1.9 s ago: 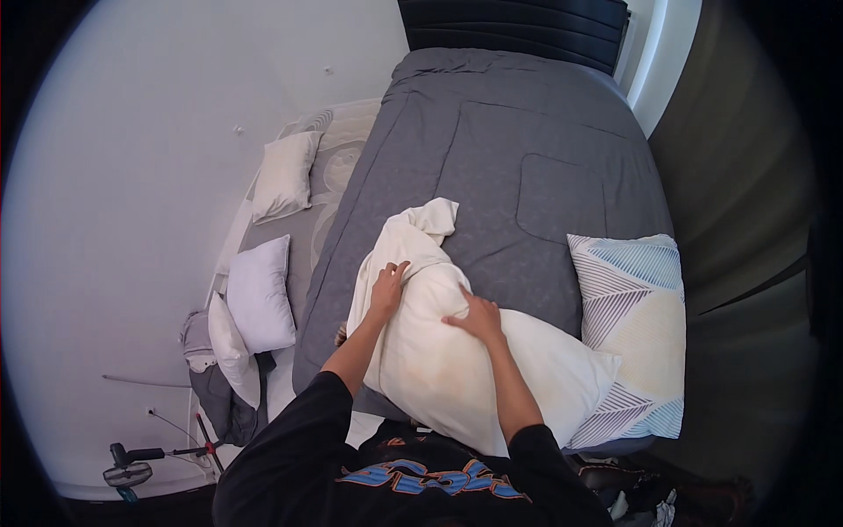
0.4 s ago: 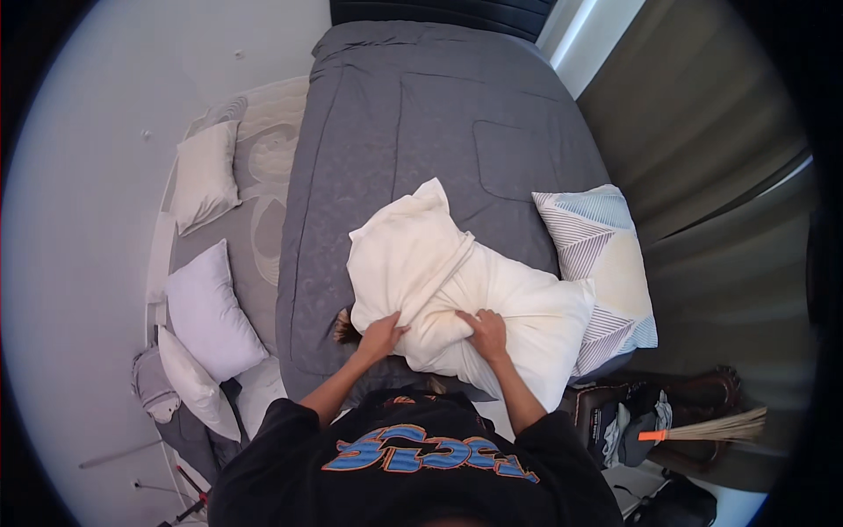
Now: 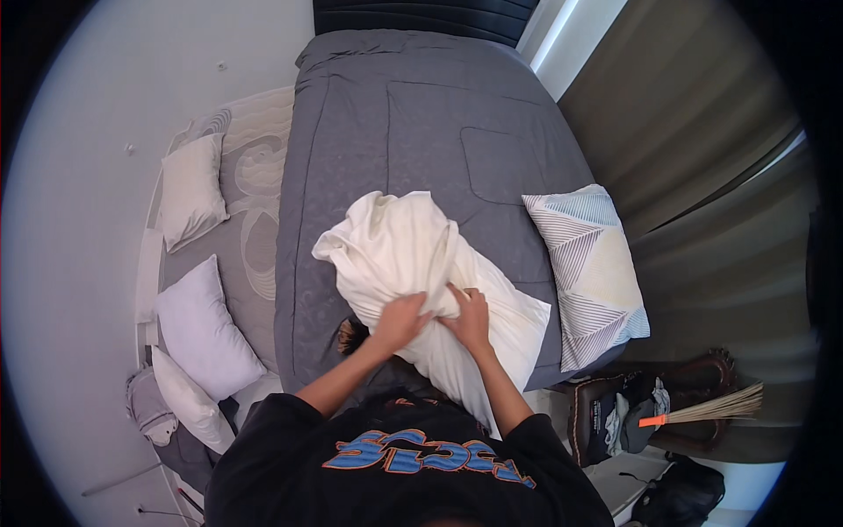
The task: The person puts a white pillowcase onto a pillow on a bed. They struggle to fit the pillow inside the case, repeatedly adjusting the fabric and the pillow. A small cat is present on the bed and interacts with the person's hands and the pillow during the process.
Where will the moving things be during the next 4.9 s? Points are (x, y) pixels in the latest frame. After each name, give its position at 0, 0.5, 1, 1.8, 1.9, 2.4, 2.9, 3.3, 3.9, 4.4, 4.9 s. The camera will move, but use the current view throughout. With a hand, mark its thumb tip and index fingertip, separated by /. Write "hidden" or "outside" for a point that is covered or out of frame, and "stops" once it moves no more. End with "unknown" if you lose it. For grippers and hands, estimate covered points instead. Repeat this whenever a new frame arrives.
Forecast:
cream white pillow: (477, 329) (455, 315) (482, 314) (471, 312) (471, 308) (490, 311) (479, 315) (493, 337) (494, 275) (495, 278) (479, 304)
white pillowcase: (393, 250) (370, 257) (403, 239) (393, 228) (394, 231) (404, 257) (416, 233) (431, 260) (410, 204) (421, 209) (400, 223)
left hand: (431, 315)/(421, 305) (349, 329)/(342, 317) (393, 290)/(389, 283) (430, 257)/(418, 245) (428, 269)/(415, 257) (478, 321)/(476, 316) (379, 316)/(364, 310) (365, 210)/(365, 204) (378, 282)/(373, 275) (411, 262)/(406, 249) (419, 259)/(410, 248)
right hand: (441, 318)/(452, 286) (403, 376)/(396, 342) (444, 313)/(445, 282) (461, 326)/(478, 283) (461, 333)/(475, 286) (442, 301)/(433, 281) (487, 266)/(487, 241) (524, 281)/(520, 252) (490, 349)/(503, 316) (477, 313)/(479, 307) (532, 322)/(532, 315)

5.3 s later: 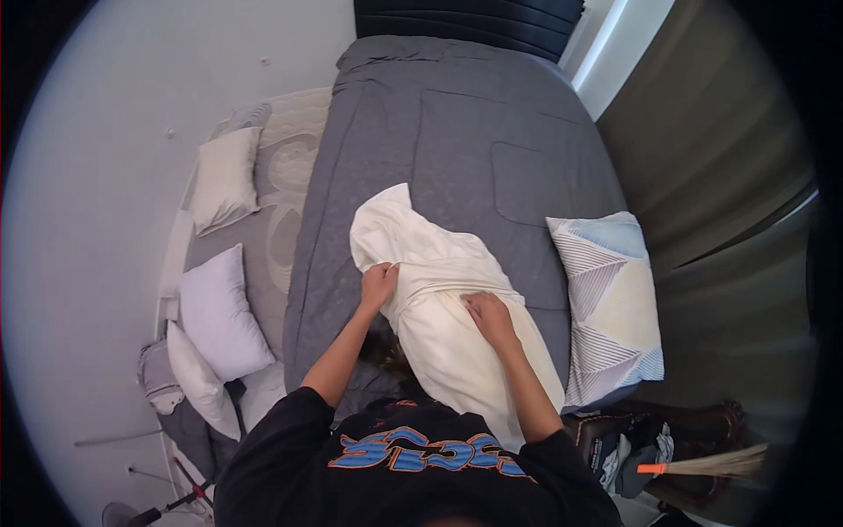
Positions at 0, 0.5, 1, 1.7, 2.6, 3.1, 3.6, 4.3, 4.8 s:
cream white pillow: (464, 345) (465, 328) (479, 347) (492, 341) (464, 314) (483, 302) (495, 300) (487, 304) (484, 307)
white pillowcase: (419, 250) (416, 241) (432, 258) (425, 265) (435, 202) (469, 215) (478, 217) (483, 254) (467, 240)
left hand: (395, 264)/(393, 271) (404, 259)/(401, 258) (462, 317)/(471, 296) (388, 321)/(390, 304) (491, 297)/(509, 285) (440, 280)/(440, 262) (458, 264)/(458, 265) (434, 320)/(439, 314) (410, 306)/(409, 291)
right hand: (469, 308)/(466, 299) (451, 277)/(453, 271) (483, 319)/(484, 317) (439, 367)/(437, 338) (509, 274)/(513, 265) (527, 273)/(530, 259) (496, 254)/(501, 233) (543, 323)/(543, 301) (532, 357)/(549, 330)

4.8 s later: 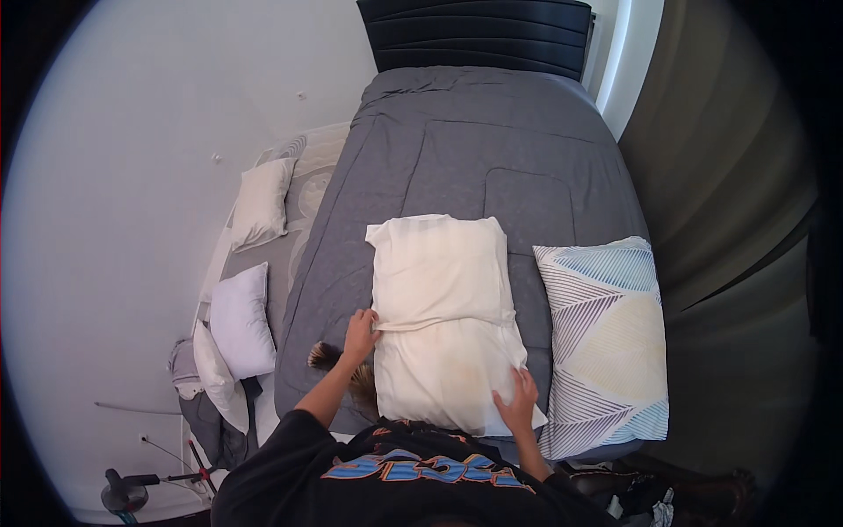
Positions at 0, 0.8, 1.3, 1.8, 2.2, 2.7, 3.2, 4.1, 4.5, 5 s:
cream white pillow: (445, 337) (461, 334) (452, 365) (430, 365) (414, 366) (404, 334) (371, 337) (376, 323) (375, 334) (387, 330)
white pillowcase: (439, 270) (418, 231) (463, 270) (433, 276) (410, 275) (372, 274) (346, 281) (352, 251) (354, 268) (374, 267)
left hand: (376, 329)/(376, 316) (456, 304)/(464, 277) (446, 326)/(453, 316) (419, 347)/(422, 344) (398, 339)/(399, 326) (365, 359)/(369, 355) (321, 362)/(316, 361) (324, 293)/(324, 301) (329, 334)/(324, 330) (328, 324)/(321, 316)
right hand: (493, 395)/(515, 369) (505, 356)/(507, 341) (490, 367)/(519, 350) (430, 377)/(458, 353) (413, 402)/(452, 365) (417, 328)/(431, 315) (426, 358)/(447, 336) (430, 333)/(451, 306) (393, 306)/(385, 293) (461, 330)/(478, 333)

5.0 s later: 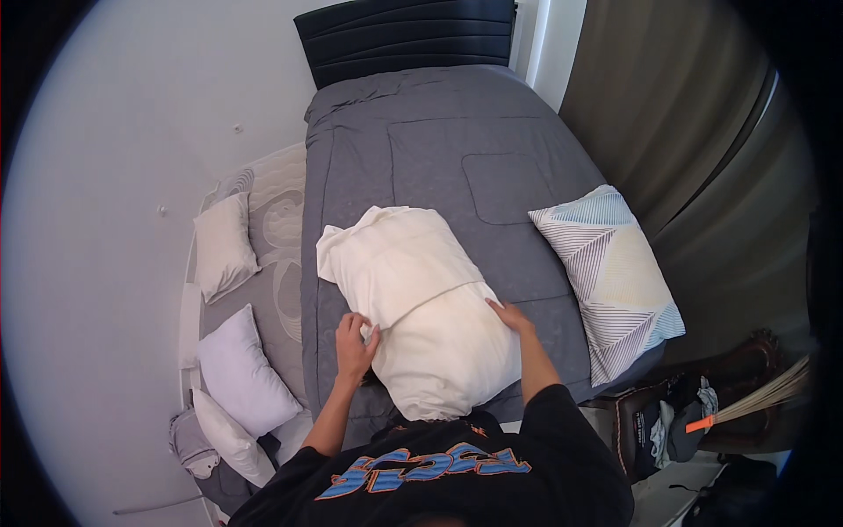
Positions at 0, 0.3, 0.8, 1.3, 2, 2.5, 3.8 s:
cream white pillow: (429, 321) (442, 322) (453, 286) (426, 285) (415, 292) (395, 257) (425, 369)
white pillowcase: (398, 263) (396, 250) (415, 210) (398, 204) (404, 238) (333, 224) (342, 357)
left hand: (377, 331)/(368, 325) (445, 286)/(438, 258) (419, 277)/(412, 274) (411, 243)/(399, 244) (429, 338)/(418, 342) (415, 384)/(409, 388) (410, 377)/(396, 371)
right hand: (490, 302)/(502, 301) (469, 288)/(472, 303) (484, 363)/(481, 296) (441, 361)/(455, 297) (374, 326)/(388, 297) (452, 352)/(447, 338) (433, 425)/(417, 418)

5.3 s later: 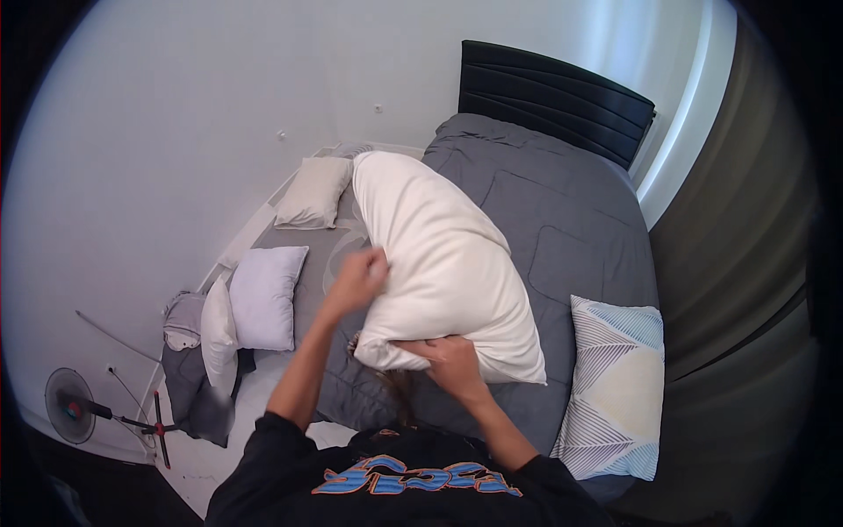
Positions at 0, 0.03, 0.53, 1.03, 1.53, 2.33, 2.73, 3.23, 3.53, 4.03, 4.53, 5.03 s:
cream white pillow: (448, 283) (445, 287) (389, 339) (389, 340) (384, 339) (387, 347) (404, 332) (428, 342) (428, 346) (424, 310) (418, 168) (397, 341)
white pillowcase: (421, 217) (419, 222) (364, 288) (368, 284) (363, 283) (366, 291) (398, 292) (429, 295) (429, 295) (434, 255) (399, 142) (361, 304)
left hand: (383, 269)/(374, 272) (388, 284)/(380, 286) (335, 375)/(331, 372) (366, 332)/(357, 326) (361, 318)/(358, 320) (337, 351)/(341, 340) (331, 363)/(332, 355) (435, 351)/(442, 340) (471, 353)/(476, 345) (465, 269)/(461, 273) (398, 286)/(402, 289) (370, 398)/(373, 390)
right hand: (424, 359)/(403, 347) (424, 356)/(404, 342) (449, 378)/(462, 352) (457, 371)/(462, 361) (429, 327)/(433, 304) (451, 318)/(452, 309) (475, 350)/(480, 349) (477, 373)/(484, 372) (488, 432)/(487, 441) (418, 342)/(445, 315) (432, 251)/(433, 232) (423, 424)/(407, 420)

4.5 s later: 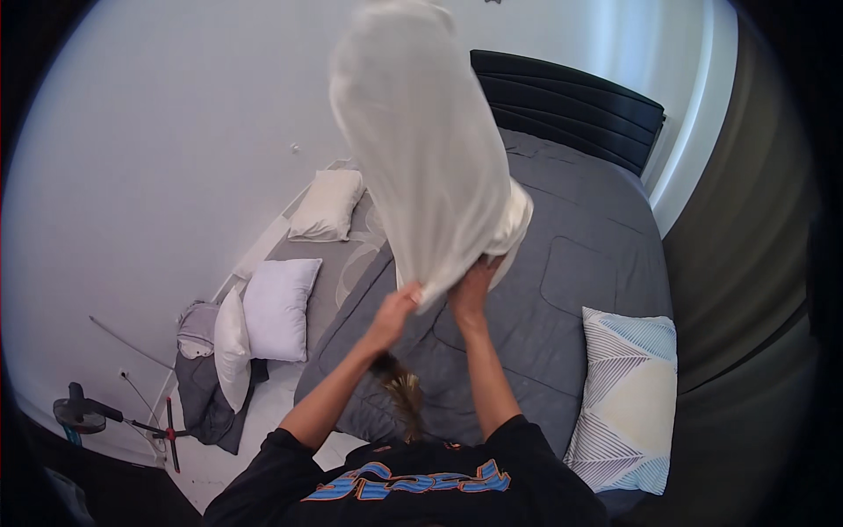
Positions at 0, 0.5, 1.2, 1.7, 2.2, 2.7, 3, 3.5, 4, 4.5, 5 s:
cream white pillow: (441, 178) (420, 351) (416, 363) (419, 361) (413, 368) (411, 357) (416, 316) (413, 321) (404, 319) (392, 310) (407, 313)
white pillowcase: (421, 152) (386, 312) (381, 318) (388, 322) (383, 343) (388, 330) (386, 256) (407, 271) (397, 255) (385, 250) (390, 270)
left hand: (418, 298)/(422, 301) (389, 406)/(393, 399) (425, 356)/(411, 350) (428, 375)/(429, 373) (433, 412)/(425, 408) (373, 378)/(374, 381) (417, 290)/(412, 283) (433, 337)/(431, 330) (415, 293)/(411, 301) (388, 304)/(386, 301) (395, 388)/(404, 385)
right hand: (455, 262)/(456, 243) (439, 436)/(423, 431) (423, 429)/(442, 391) (416, 395)/(416, 374) (421, 412)/(426, 391) (413, 401)/(412, 390) (458, 316)/(467, 302) (437, 367)/(446, 356) (430, 337)/(435, 336) (418, 330)/(423, 325) (412, 346)/(426, 335)

